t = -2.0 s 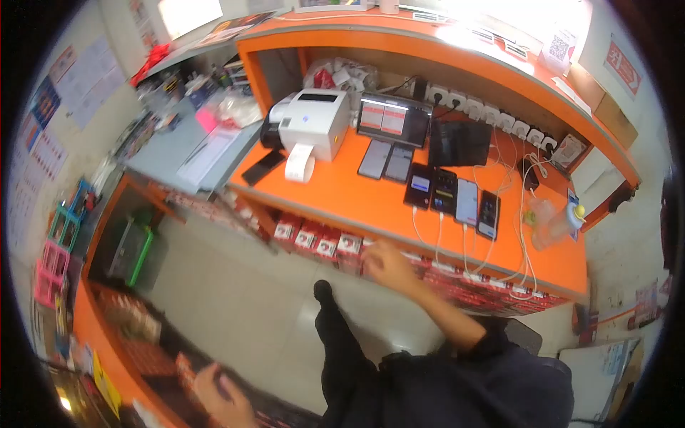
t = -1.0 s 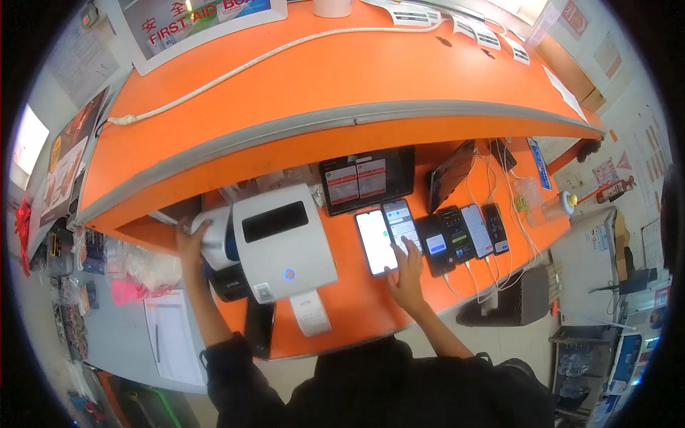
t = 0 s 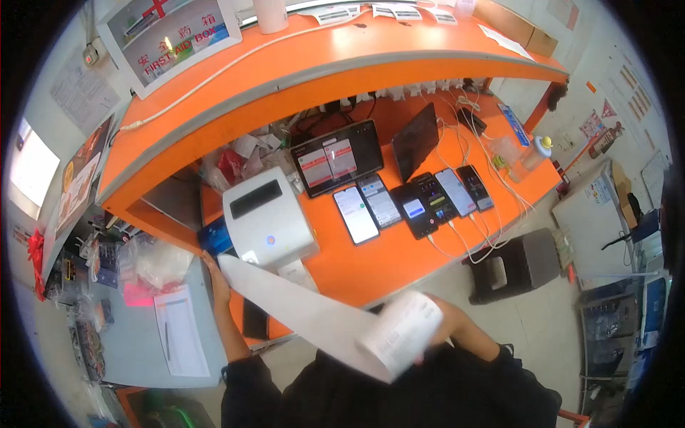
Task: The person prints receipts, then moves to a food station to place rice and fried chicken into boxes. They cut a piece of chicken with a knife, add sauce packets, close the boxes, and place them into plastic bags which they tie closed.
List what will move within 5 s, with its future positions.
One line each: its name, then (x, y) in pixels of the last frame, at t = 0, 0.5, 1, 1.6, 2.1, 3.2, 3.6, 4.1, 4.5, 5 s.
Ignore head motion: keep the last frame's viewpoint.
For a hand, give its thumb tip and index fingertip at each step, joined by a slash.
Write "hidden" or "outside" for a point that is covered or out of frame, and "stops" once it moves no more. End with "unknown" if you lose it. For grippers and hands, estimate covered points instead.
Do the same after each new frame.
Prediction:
printed order receipt: (342, 326) (339, 304) (269, 379) (389, 301) (387, 295) (334, 232) (327, 227) (384, 245) (376, 280) (382, 301)
curled receipt with QR code: hidden hidden hidden hidden (415, 265) (376, 3) (354, 16) (390, 11) stops
left hand: (209, 259)/(208, 247) (342, 328)/(339, 314) (267, 392)/(259, 385) (380, 294)/(372, 291) (375, 277)/(370, 273) (321, 239)/(326, 229) (311, 232)/(307, 224) (376, 225)/(371, 226) (376, 243)/(373, 249) (374, 272)/(372, 269)
right hand: (408, 360)/(381, 325) (369, 235)/(370, 221) (353, 208)/(350, 192) (398, 289)/(385, 278) (397, 263)/(392, 258) outside (351, 7)/(350, 9) (401, 211)/(395, 201) (398, 257)/(390, 242) (424, 255)/(409, 233)

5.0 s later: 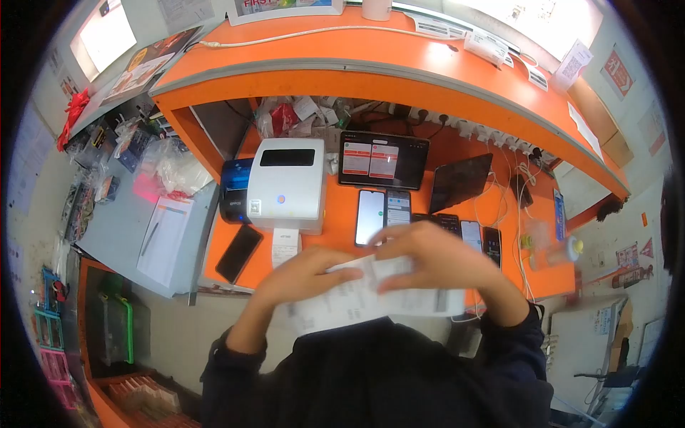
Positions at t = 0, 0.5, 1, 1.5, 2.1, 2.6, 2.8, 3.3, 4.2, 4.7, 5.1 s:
printed order receipt: (337, 300) (356, 291) (355, 278) (285, 222) (293, 213) (406, 137) (387, 140) (218, 240) (224, 240) (191, 287) (227, 315)
short printed order receipt: hidden hidden hidden hidden hidden hidden (366, 169) (217, 265) (222, 269) (199, 319) (234, 346)
curled receipt with QR code: (486, 47) (486, 47) (486, 47) (486, 47) (486, 47) (486, 47) (486, 47) (504, 33) (495, 45) stops
torn-off white receipt: (423, 291) (404, 289) (381, 292) (476, 52) (458, 40) (454, 29) stops
left hand: (347, 270)/(348, 268) (358, 263)/(357, 258) (366, 247)/(362, 256) (277, 204)/(282, 199) (277, 193)/(277, 191) (405, 210)/(383, 147) (369, 176)/(355, 162) (216, 260)/(213, 256) (222, 271)/(223, 267) (199, 324)/(197, 317) (234, 351)/(230, 344)
right hand: (395, 278)/(393, 251) (367, 271)/(370, 240) (377, 271)/(373, 252) (468, 16)/(464, 23) (457, 25)/(468, 27) (420, 120)/(423, 118) (452, 78)/(469, 62) (492, 28)/(487, 26) (494, 78)/(489, 58) unknown

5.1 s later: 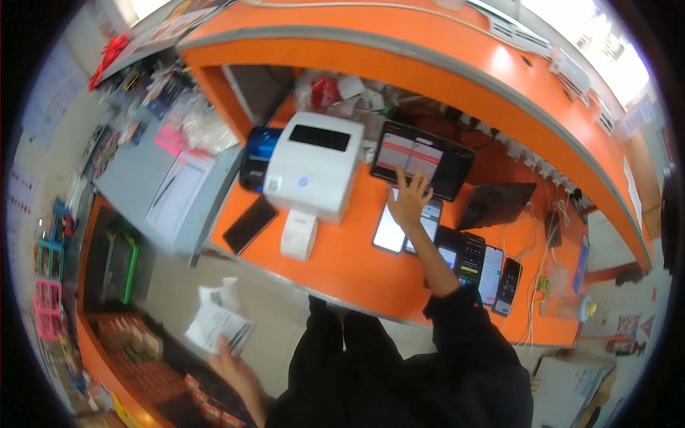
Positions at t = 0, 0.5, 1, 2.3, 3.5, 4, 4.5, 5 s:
printed order receipt: (219, 295) (231, 321) (229, 363) outside (216, 413) outside (106, 402) (105, 426)
short printed order receipt: (219, 328) (208, 348) (205, 360) hidden hidden hidden hidden hidden
red takeaway box: hidden hidden hidden (181, 419) (132, 423) stops
blue takeaway box: hidden hidden hidden hidden hidden (158, 409) (106, 387) (88, 358)
left hand: (218, 334)/(217, 324) (197, 356)/(202, 342) (217, 373)/(221, 361) outside (216, 412)/(219, 415) (157, 427)/outside (102, 393)/(110, 397) (99, 403)/(102, 418)
right hand: (390, 188)/(396, 166) (239, 333)/(239, 311) (238, 374)/(235, 371) outside (204, 413)/(203, 413) (145, 407)/(146, 408) (92, 377)/(97, 379) (76, 354)/(77, 356)

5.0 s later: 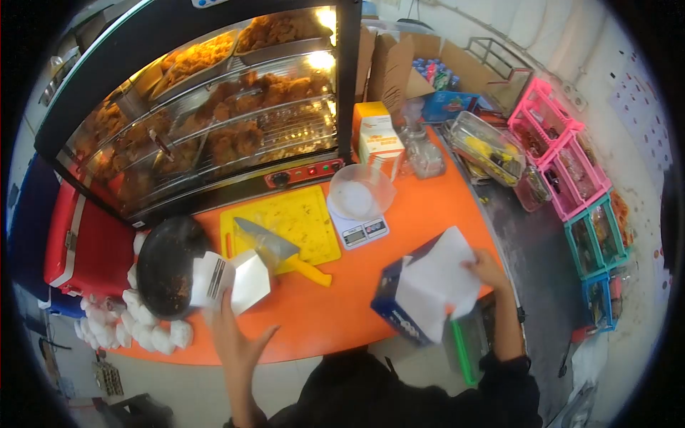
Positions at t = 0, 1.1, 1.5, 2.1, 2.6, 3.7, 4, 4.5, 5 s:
printed order receipt: (212, 281) (409, 319) (476, 327) (473, 314) (336, 403) (117, 409) (93, 366) (89, 350) (112, 356)
short printed order receipt: hidden (377, 341) (447, 338) (448, 358) outside (84, 391) (108, 357) (92, 351) hidden
blue takeaway box: (426, 289) (452, 241) stops
left hand: (278, 327)/(237, 288) (411, 338)/(398, 318) (475, 355)/(468, 326) (435, 376)/(427, 349) outside (98, 412)/(87, 393) (117, 367)/(127, 350) (99, 381)/(90, 355) (109, 356)/(100, 341)
right hand: (460, 263)/(457, 252) (413, 312)/(407, 312) (486, 300)/(481, 295) (487, 284)/(482, 283) (345, 386)/(341, 377) (105, 390)/(107, 387) (89, 355)/(89, 355) (81, 341)/(82, 338) (163, 345)/(158, 332)

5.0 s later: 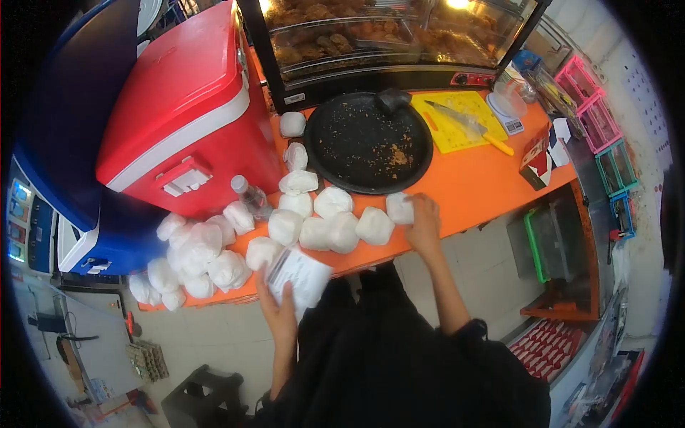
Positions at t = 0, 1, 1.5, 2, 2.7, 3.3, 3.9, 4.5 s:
printed order receipt: (299, 278) (393, 219) (561, 175) (565, 146) (573, 159) (579, 170) (547, 180) (543, 175)
short printed order receipt: hidden hidden hidden hidden hidden hidden (535, 171) (557, 168)
red takeaway box: (538, 160) (538, 160) (538, 160) (538, 160) (536, 144) stops
paper-wrapped rice ball: (400, 208) (378, 240) (550, 195) (575, 158) (552, 155) stops
paper-wrapped rice ball: (375, 226) (420, 226) (534, 162) (545, 147) stops
left hand: (289, 282)/(258, 262) (384, 226)/(377, 217) (565, 180)/(552, 174) (568, 148)/(565, 151) (539, 163)/(533, 153) (584, 173)/(574, 167) (544, 169)/(535, 171) (564, 172)/(560, 168)
right hand: (406, 218)/(406, 199) (422, 241)/(428, 207) (539, 169)/(539, 151) (581, 161)/(581, 145) (557, 158)/(553, 154) (581, 166)/(580, 165) (552, 186)/(549, 175) (565, 169)/(564, 159)

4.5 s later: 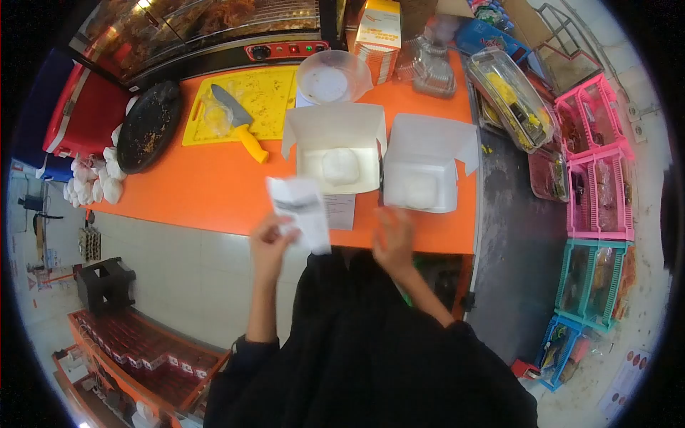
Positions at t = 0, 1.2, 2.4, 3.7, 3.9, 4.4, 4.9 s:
short printed order receipt: (300, 213) (404, 222) stops
yellow-handled knife: (240, 122) (243, 120) (279, 119) stops
piece of fried chicken: hidden hidden hidden hidden hidden (157, 12) (136, 122)
left hand: (303, 226)/(299, 214) (217, 107)/(217, 108) (248, 263)/(236, 246) (111, 43)/(102, 41) (144, 28)/(133, 19) (123, 190)/(125, 183) (128, 222)/(127, 221)
right hand: (377, 226)/(381, 205) (251, 150)/(252, 127) unknown

